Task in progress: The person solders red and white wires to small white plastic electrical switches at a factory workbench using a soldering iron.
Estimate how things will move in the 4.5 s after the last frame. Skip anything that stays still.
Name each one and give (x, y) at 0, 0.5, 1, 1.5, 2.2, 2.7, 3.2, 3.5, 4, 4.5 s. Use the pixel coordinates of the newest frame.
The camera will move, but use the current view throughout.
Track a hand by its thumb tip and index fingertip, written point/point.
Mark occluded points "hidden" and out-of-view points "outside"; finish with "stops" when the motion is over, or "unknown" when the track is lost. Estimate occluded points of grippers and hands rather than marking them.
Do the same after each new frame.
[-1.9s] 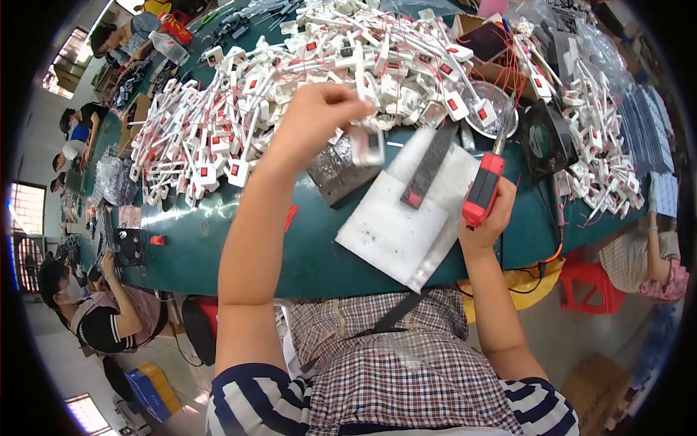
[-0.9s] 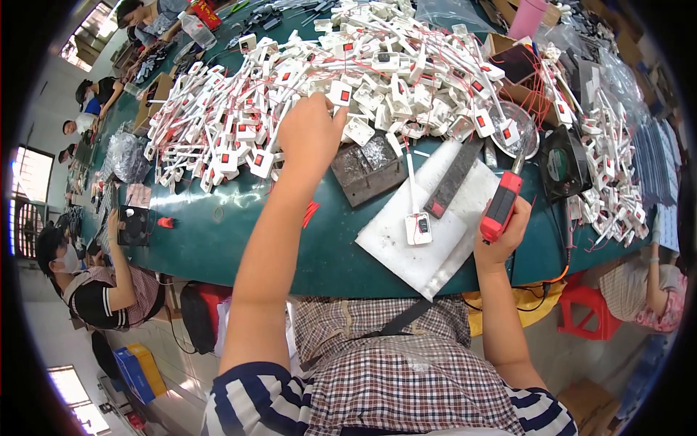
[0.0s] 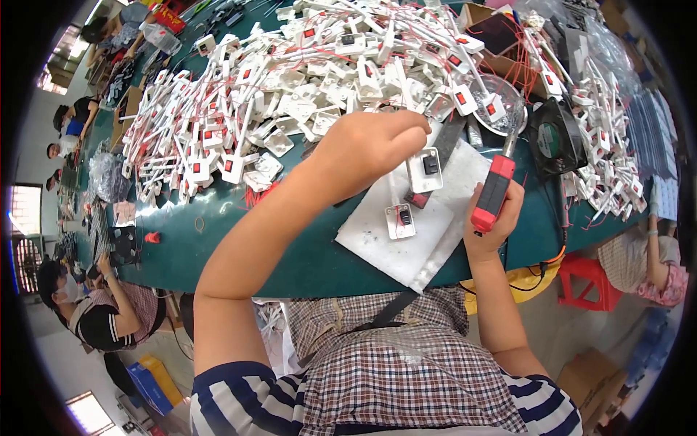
red soldering gun: (494, 192) (516, 237) (523, 229) (527, 215) (521, 206) (520, 207) (520, 211) (523, 206) (522, 197) (522, 197)
white switch with stem: (425, 169) (541, 104) hidden hidden hidden hidden hidden hidden hidden hidden
bunch of white wired switches: (425, 46) (425, 46) (425, 46) (425, 46) (389, 23) (421, 37) stops
left hand: (407, 147)/(410, 141) (521, 77)/(527, 75) (478, 16)/outside (291, 65)/(291, 58) (310, 40)/(315, 24) outside (303, 41)/(292, 45) (322, 42)/(317, 46) (314, 76)/(310, 75) (309, 51)/(298, 49)
right hand: (481, 186)/(497, 182) (487, 201)/(510, 201) (497, 199)/(518, 196) (502, 197)/(518, 190) (497, 195)/(514, 190) (498, 195)/(512, 190) (498, 198)/(512, 192) (499, 194)/(514, 188) stops

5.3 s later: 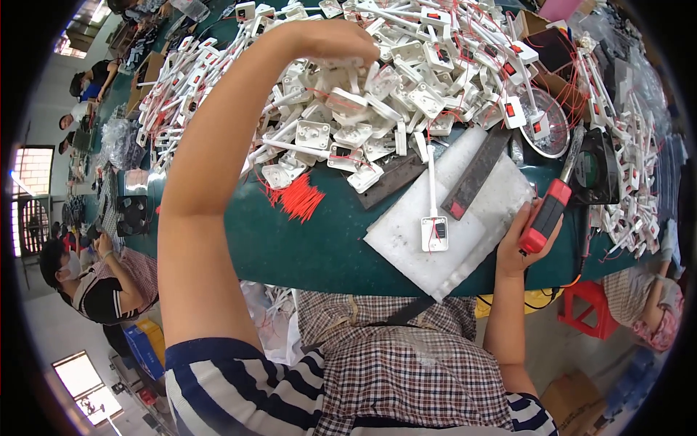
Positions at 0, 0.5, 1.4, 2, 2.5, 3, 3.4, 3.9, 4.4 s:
red soldering gun: (547, 215) (544, 216) (544, 224) (539, 233) (535, 235) (534, 227) (547, 227) (545, 226) (539, 229)
bunch of white wired switches: (474, 41) (474, 41) (474, 41) (490, 58) (481, 57) (475, 64) (499, 98) (473, 160) (473, 159)
left hand: (370, 67)/(356, 66) (386, 72)/(368, 63) (402, 45)/(425, 6) (393, 30)/(471, 21) (404, 21)/(465, 21) (418, 20)/(446, 23) (452, 43)/(466, 40) (422, 115)/(485, 116) (494, 26)/(484, 16)
right hand: (525, 206)/(544, 201) (525, 208)/(545, 206) (526, 211)/(540, 209) (522, 214)/(536, 211) (513, 216)/(532, 212) (516, 213)/(532, 208) (529, 207)/(541, 207) (529, 208)/(542, 208) (522, 212)/(537, 210)

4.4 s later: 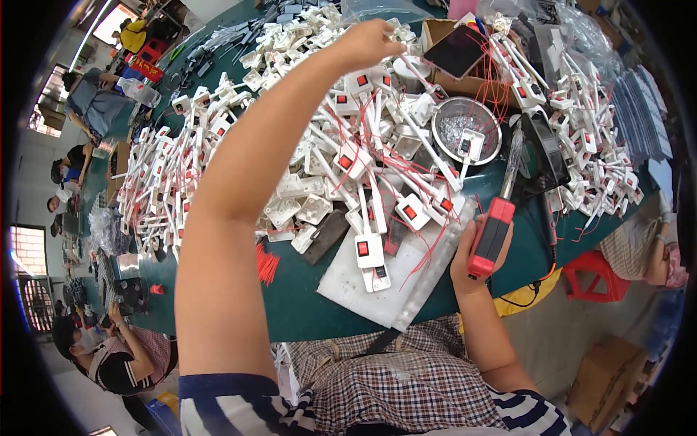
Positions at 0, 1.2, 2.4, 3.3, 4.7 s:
red soldering gun: (492, 235) (503, 218) (532, 186) (520, 169) (511, 208)
handful of white wired switches: (365, 78) (371, 203) (283, 337) (298, 339) hidden
white plastic sack: (283, 368) (283, 368) (283, 368) (274, 366) (231, 371)
left hand: (401, 49)/(393, 41) (321, 105)/(320, 97) (297, 357)/(291, 348) (268, 319)/(269, 318) (247, 225)/(254, 216)
right hand: (471, 224)/(485, 218) (476, 213)/(492, 209) (498, 185)/(504, 181) (492, 174)/(505, 167) (483, 207)/(501, 201)

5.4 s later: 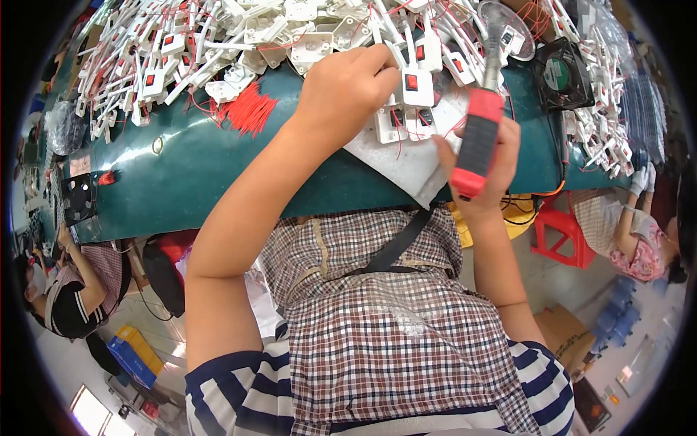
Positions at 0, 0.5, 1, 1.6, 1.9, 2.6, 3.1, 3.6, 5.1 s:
red soldering gun: (478, 140) (472, 139) (509, 164) (498, 168) (491, 158) (489, 155) (491, 145) (493, 138) (573, 203)
white switch with stem: (390, 123) (409, 128) (408, 131) (408, 131) (408, 131) (411, 132) (403, 122) stops
left hand: (380, 82)/(390, 77) (397, 89)/(409, 81) (309, 51)/(320, 22) (371, 167)/(363, 134) (370, 168)/(359, 137) (395, 103)/(377, 90) (389, 88)/(373, 85) (402, 138)/(412, 122) (396, 131)/(392, 118)
right hand: (443, 135)/(483, 119) (436, 146)/(474, 125) (447, 160)/(497, 136) (435, 173)/(468, 149) (435, 161)/(467, 139) (438, 158)/(471, 136) (438, 155)/(470, 128) (426, 156)/(456, 123) (514, 240)/(530, 195)

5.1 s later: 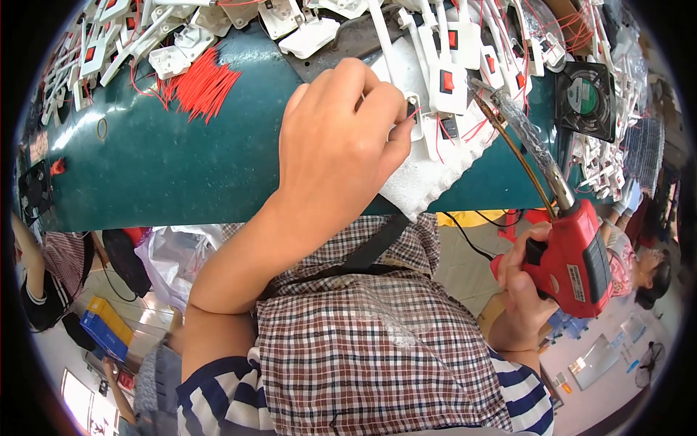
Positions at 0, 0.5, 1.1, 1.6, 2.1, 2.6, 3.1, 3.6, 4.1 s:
red soldering gun: (573, 253) (574, 253) (554, 257) (551, 248) (553, 252) (565, 254) (574, 255) (570, 256) (558, 258)
short red wire: hidden hidden hidden hidden hidden hidden hidden (224, 90) (401, 119)
left hand: (392, 126)/(391, 113) (395, 116)/(396, 112) (386, 125)/(388, 120) (388, 125)/(393, 119) (392, 129)/(393, 122) (390, 126)/(397, 119) (276, 92)/(262, 79) (230, 90)/(221, 90) (382, 133)/(386, 130)
right hand: (505, 276)/(530, 226) (511, 267)/(534, 228) (496, 270)/(509, 252) (493, 261)/(505, 237) (496, 265)/(510, 232) (508, 264)/(534, 234) (519, 260)/(532, 239) (519, 261)/(529, 249) (504, 269)/(524, 239)

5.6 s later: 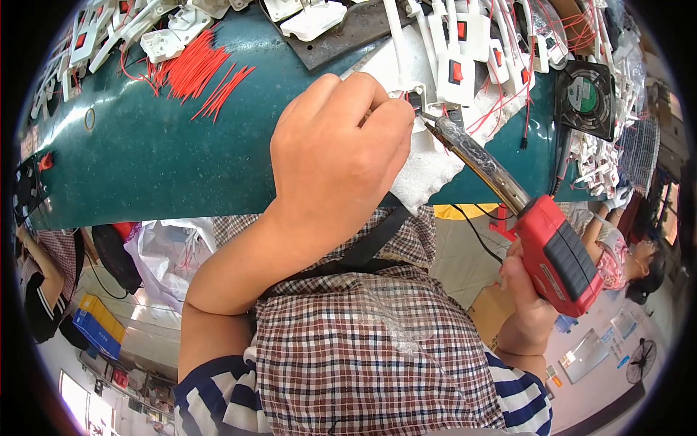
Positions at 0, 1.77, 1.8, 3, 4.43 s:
red soldering gun: (556, 252) (613, 250) (608, 242) (494, 149) (490, 276)
white switch with stem: (413, 105) (471, 62) (446, 72) (323, 131) (349, 151)
white plastic switch cover: (369, 133) (369, 133) (369, 133) (409, 151) (391, 130)
short red wire: (411, 109) (493, 75) (472, 77) (362, 179) (391, 174)
left hand: (389, 124)/(392, 124) (386, 98)/(467, 33) (373, 119)/(436, 39) (361, 152)/(332, 116) (369, 142)/(350, 120)
right hand: (506, 259)/(535, 225) (570, 237)/(588, 206) (554, 219)/(580, 190) (411, 161)/(422, 136) (440, 273)/(450, 262)

